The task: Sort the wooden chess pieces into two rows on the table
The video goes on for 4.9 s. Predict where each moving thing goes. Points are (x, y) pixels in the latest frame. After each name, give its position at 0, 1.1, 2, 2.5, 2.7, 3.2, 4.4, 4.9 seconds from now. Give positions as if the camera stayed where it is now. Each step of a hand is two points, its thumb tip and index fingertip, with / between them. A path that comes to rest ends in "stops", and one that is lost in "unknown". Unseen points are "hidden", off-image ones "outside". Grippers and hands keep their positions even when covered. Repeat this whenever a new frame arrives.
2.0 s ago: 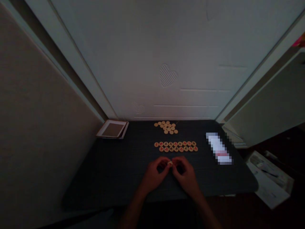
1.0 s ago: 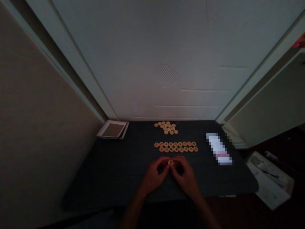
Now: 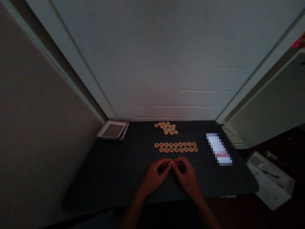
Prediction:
round wooden chess piece with red character: (171, 163) (171, 164) (155, 152) stops
left hand: (171, 167)/(173, 162) (171, 167)/(173, 162) (156, 155)/(156, 152) (156, 154)/(155, 152) (156, 154)/(156, 151) (157, 154)/(155, 144) (161, 154)/(157, 143) (157, 144)/(154, 138)
right hand: (173, 164)/(173, 163) (172, 164)/(174, 162) (174, 163)/(173, 162) (174, 163)/(172, 163) (174, 163)/(172, 163) (174, 164)/(172, 163) (175, 169)/(165, 162) (176, 168)/(169, 164)

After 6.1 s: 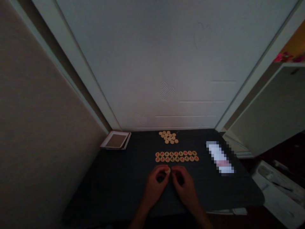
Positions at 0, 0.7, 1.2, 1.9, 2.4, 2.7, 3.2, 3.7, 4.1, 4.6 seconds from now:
right hand: (174, 175)/(172, 170) (173, 174)/(171, 173) (174, 174)/(171, 172) (169, 179)/(168, 171) (172, 174)/(172, 170) (172, 174)/(170, 171) (173, 173)/(170, 172) (172, 172)/(171, 172) (169, 176)/(170, 179) (171, 174)/(171, 175)

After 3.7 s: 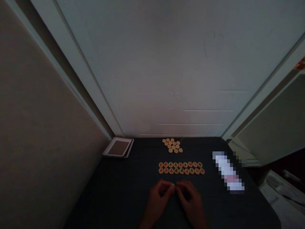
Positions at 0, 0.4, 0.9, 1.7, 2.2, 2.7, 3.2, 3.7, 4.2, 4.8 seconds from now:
round wooden chess piece with dark character: (173, 186) (172, 187) (174, 184) (174, 186) (157, 173) (153, 164) (154, 163) (153, 165) (154, 165) (156, 165)
round wooden chess piece with dark character: (181, 150) (181, 150) (181, 150) (181, 150) (181, 150) (181, 150) (181, 150) (180, 151) (180, 150) (183, 177)
left hand: (174, 187)/(173, 188) (172, 185)/(174, 186) (174, 188)/(176, 182) (174, 189)/(174, 187) (161, 173)/(161, 169) (154, 163)/(156, 163) (153, 161)/(153, 159) (152, 168)/(154, 163) stops
right hand: (177, 189)/(176, 188) (174, 193)/(175, 196) (176, 191)/(176, 191) (177, 191)/(176, 190) (180, 191)/(182, 199) (178, 189)/(181, 201) (177, 190)/(180, 202) (182, 152)/(182, 151) (184, 153)/(181, 152) (183, 182)/(179, 176)

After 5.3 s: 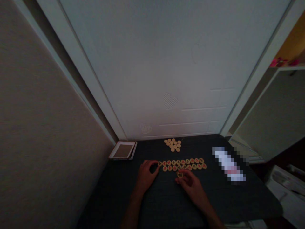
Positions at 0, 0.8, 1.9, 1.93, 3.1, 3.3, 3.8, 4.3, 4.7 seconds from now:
left hand: (158, 168)/(158, 163) (164, 172)/(165, 168) (177, 178)/(178, 178) (176, 178)/(178, 178) (176, 177)/(176, 177) (174, 176)/(176, 177) (176, 178)/(177, 175) (177, 179)/(178, 174) (178, 181)/(178, 176)

